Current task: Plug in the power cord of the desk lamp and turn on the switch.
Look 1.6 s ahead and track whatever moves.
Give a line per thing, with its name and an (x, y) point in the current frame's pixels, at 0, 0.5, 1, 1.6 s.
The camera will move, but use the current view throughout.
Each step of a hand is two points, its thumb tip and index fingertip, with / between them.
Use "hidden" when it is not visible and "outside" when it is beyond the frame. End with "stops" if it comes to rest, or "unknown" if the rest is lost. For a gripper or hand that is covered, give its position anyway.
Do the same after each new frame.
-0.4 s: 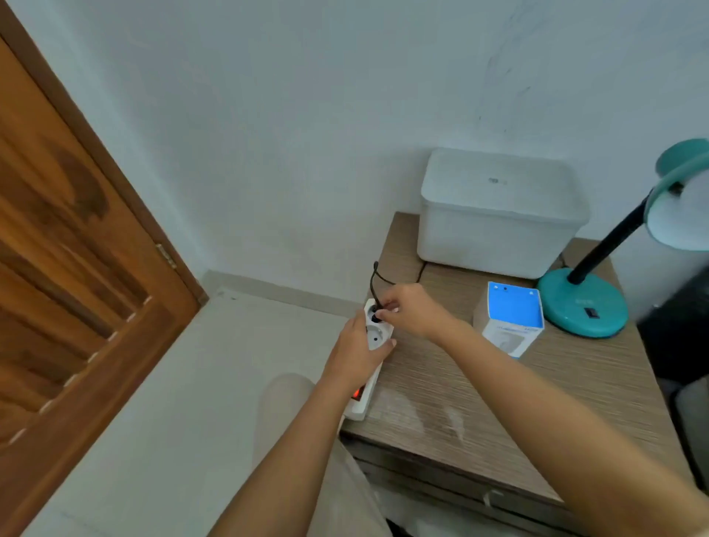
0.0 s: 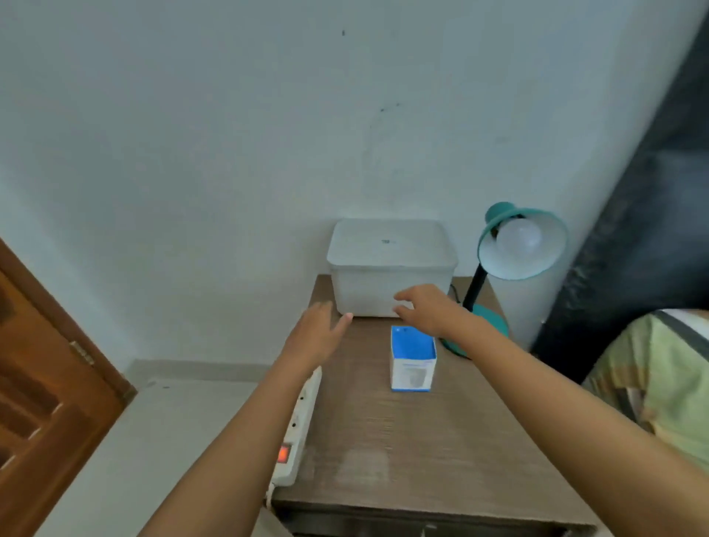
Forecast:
left hand: (349, 313)/(333, 307) (483, 331)/(465, 328) (482, 341)/(444, 321) (477, 343)/(445, 320)
right hand: (394, 304)/(396, 291) (498, 336)/(499, 336) (483, 331)/(502, 313) (484, 331)/(502, 312)

